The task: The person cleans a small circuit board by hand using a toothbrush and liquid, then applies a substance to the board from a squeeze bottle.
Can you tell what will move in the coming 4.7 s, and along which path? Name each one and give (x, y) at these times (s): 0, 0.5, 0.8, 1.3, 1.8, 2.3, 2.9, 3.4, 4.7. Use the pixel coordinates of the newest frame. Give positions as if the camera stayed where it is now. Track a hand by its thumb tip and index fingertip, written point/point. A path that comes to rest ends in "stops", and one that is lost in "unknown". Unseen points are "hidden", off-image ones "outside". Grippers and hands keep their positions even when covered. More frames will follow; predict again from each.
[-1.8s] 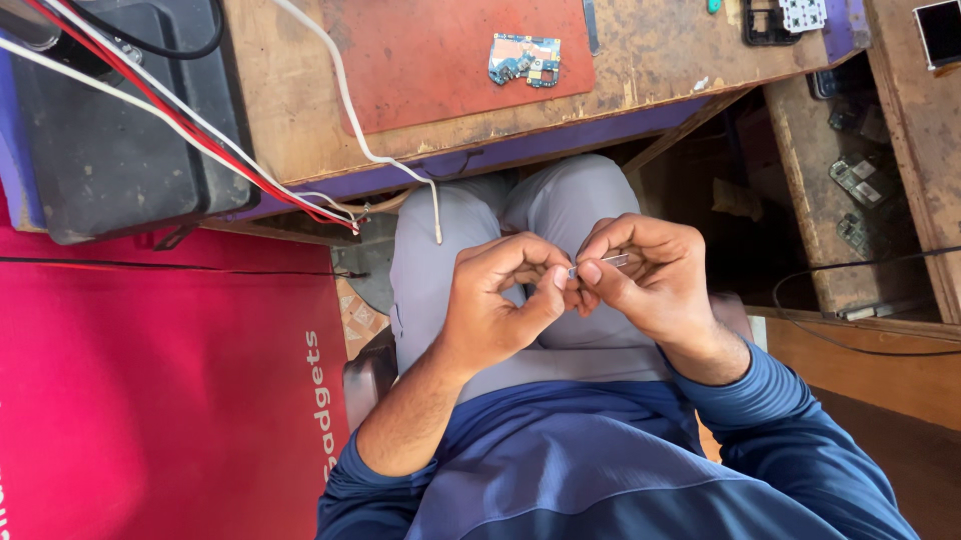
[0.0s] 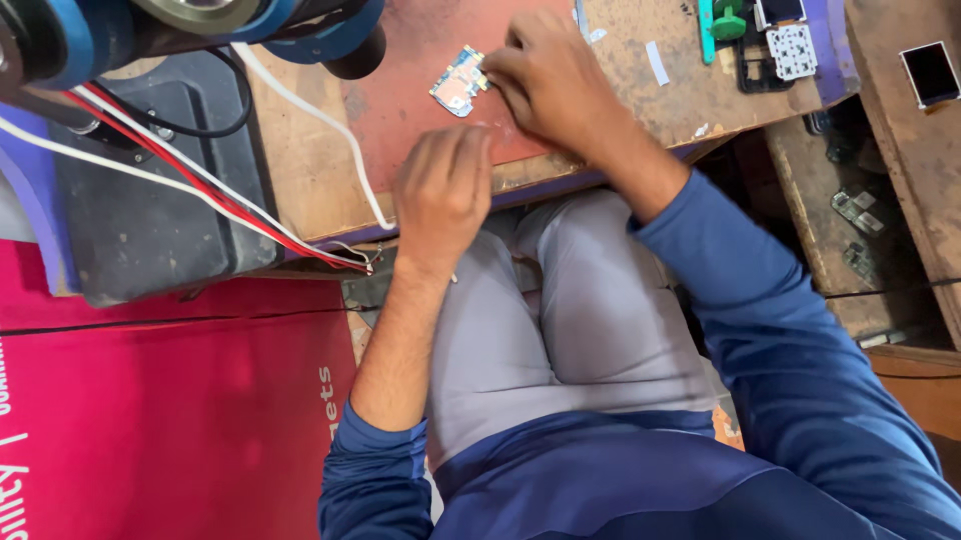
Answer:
larger phone motherboard with copper patch: (461, 81) (453, 74) (431, 54) stops
dirty squeeze bottle with needle tip: hidden hidden hidden (620, 145) (605, 153) (601, 151) (602, 149) (607, 146) (595, 154)
left hand: (484, 140)/(479, 128) (508, 146)/(493, 123) (459, 130)/(448, 102) (483, 151)/(464, 127) (486, 155)/(452, 117) (486, 154)/(455, 117) (487, 160)/(473, 128) (489, 145)/(480, 139) (490, 146)/(479, 139)

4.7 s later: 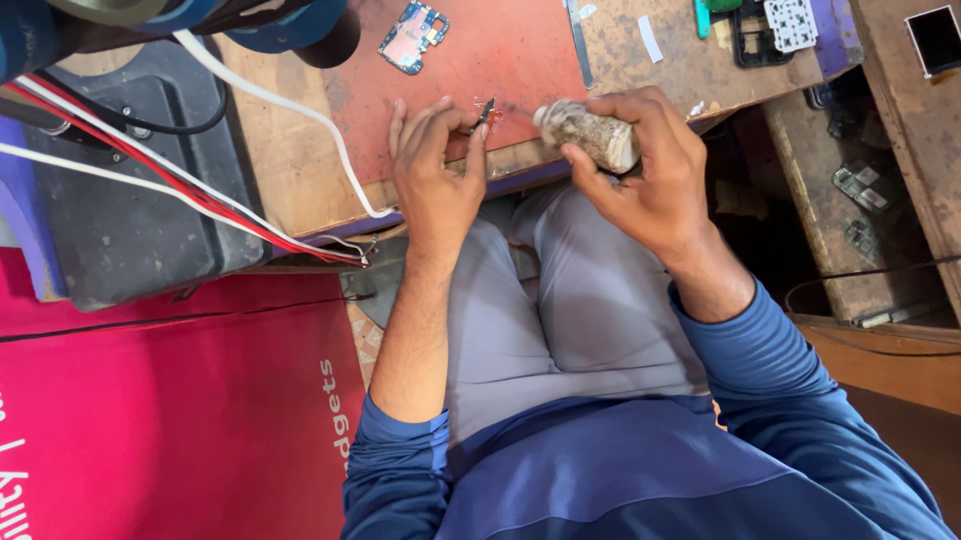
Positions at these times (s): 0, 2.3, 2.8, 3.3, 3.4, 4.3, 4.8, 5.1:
small blue circuit board: (483, 114) (500, 115) (503, 112) (503, 112) (503, 112) (508, 84) stops
dirty squeeze bottle with needle tip: (589, 133) outside stops
green toothbrush: (703, 18) hidden (640, 40) (647, 39) (643, 38) (549, 111) (550, 101) (553, 126)
black and blue stereo microscope: (173, 12) (173, 12) (173, 12) outside outside outside stops
left hand: (478, 129)/(467, 121) (501, 151)/(505, 120) (444, 76)/(435, 76) (309, 27)/(303, 35) (314, 33)/(311, 48) (513, 107)/(509, 99) stops

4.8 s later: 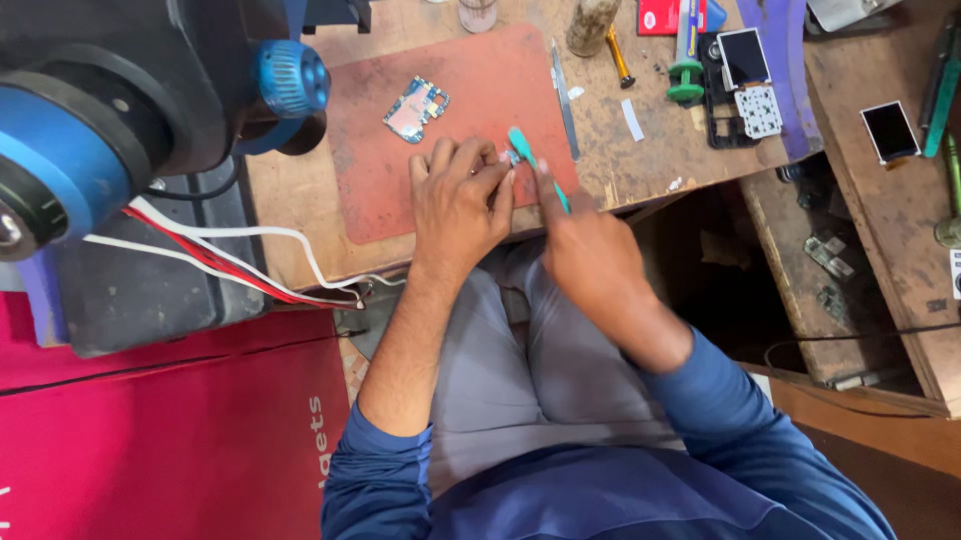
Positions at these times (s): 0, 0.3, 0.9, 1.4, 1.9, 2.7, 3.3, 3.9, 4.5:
green toothbrush: (544, 174) (546, 197) (558, 214) (557, 171) (533, 177) (532, 204) (529, 203) (539, 190) (534, 183)
left hand: (511, 177)/(507, 170) (511, 177)/(508, 170) (510, 175)/(504, 167) (511, 176)/(499, 166) (498, 171)/(491, 137) (488, 185)/(489, 172) (489, 183)/(484, 172) (497, 181)/(501, 163) (503, 190)/(504, 174)
right hand: (563, 234)/(549, 165) (560, 242)/(545, 174) (577, 260)/(556, 193) (573, 220)/(558, 167) (555, 226)/(540, 169) (547, 255)/(528, 178) (551, 247)/(527, 185) (564, 248)/(546, 186) (551, 254)/(537, 178)

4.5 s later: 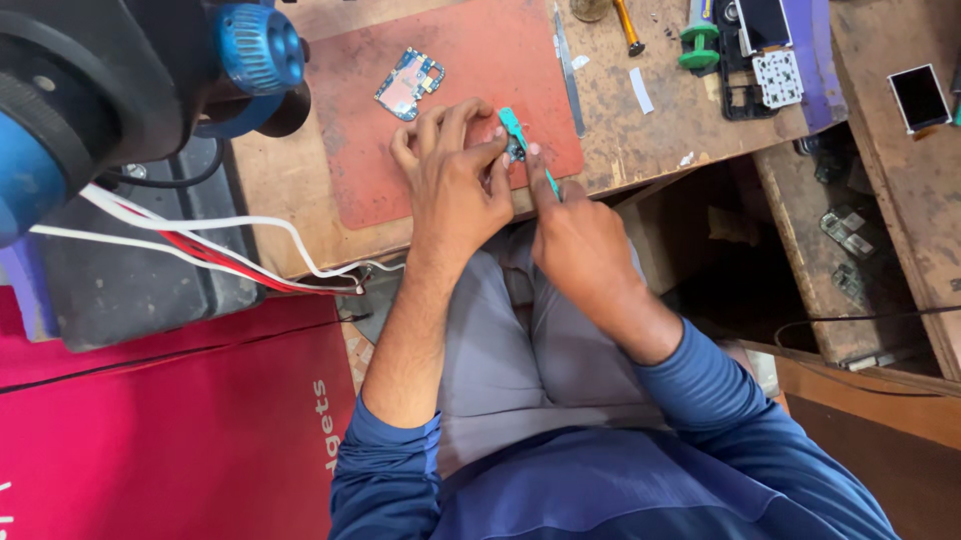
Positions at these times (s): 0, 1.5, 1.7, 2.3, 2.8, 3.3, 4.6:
green toothbrush: (538, 159) (576, 204) (636, 149) (517, 134) (547, 101) (632, 77) (536, 172)
tiny black U-shaped piece: hidden hidden hidden hidden (512, 150) (594, 129) (594, 129)
left hand: (505, 167)/(506, 150) (500, 170)/(502, 155) (509, 173)/(499, 156) (501, 171)/(489, 115) (504, 156)/(499, 147) (503, 159)/(501, 105) (508, 182)/(504, 170)
right hand: (557, 234)/(541, 154) (583, 264)/(563, 195) (607, 232)/(609, 170) (521, 156)/(521, 138) (522, 144)/(523, 156) (608, 152)/(626, 80) (564, 231)/(536, 164)

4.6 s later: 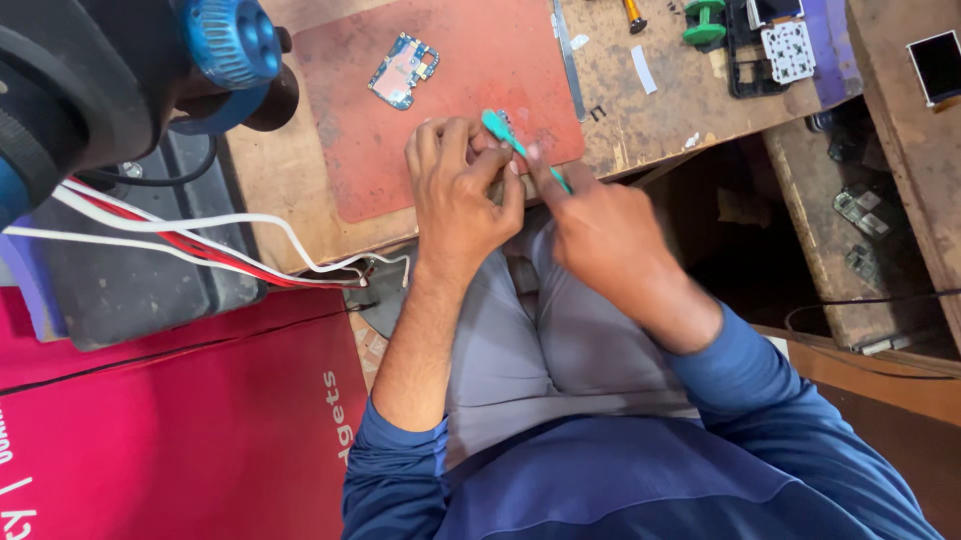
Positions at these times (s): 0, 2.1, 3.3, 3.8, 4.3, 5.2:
dirty squeeze bottle with needle tip: hidden (633, 3) (593, 153) (581, 57) outside outside
green toothbrush: (533, 156) (646, 99) (646, 99) (646, 99) (646, 99) (505, 152)
left hand: (511, 169)/(507, 156) (484, 139)/(477, 130) (485, 138)/(485, 112) (498, 137)/(484, 129) (490, 142)/(482, 129) (499, 164)/(505, 138)
right hand: (570, 217)/(540, 149) outside (559, 166)/(589, 116) unknown

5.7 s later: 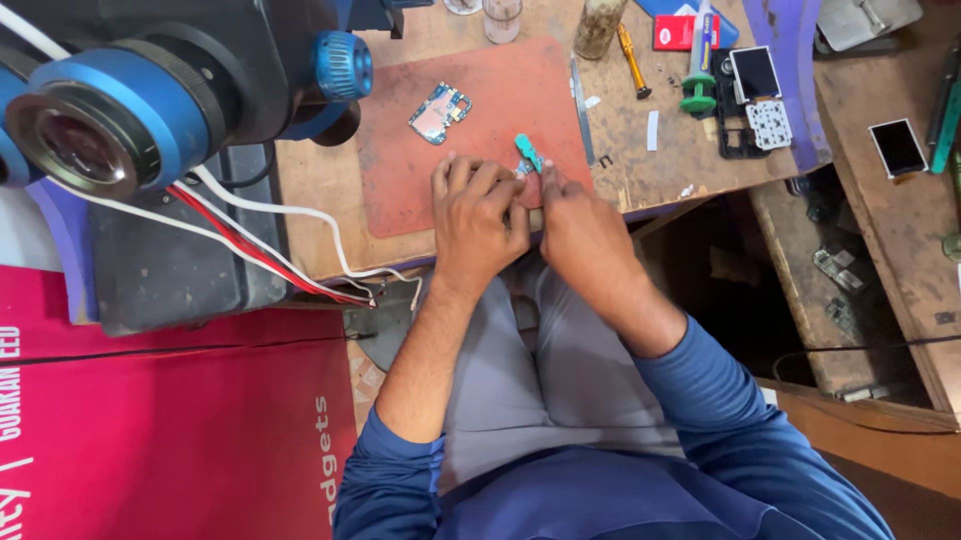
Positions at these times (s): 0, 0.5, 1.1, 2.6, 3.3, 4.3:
green toothbrush: (542, 171) (535, 185) (519, 169) (518, 184) (533, 171) (559, 167)
right hand: (562, 227)/(558, 172) (568, 212)/(565, 177) (559, 204)/(539, 155) (554, 206)/(534, 180) (572, 210)/(557, 161) (593, 226)/(583, 183)

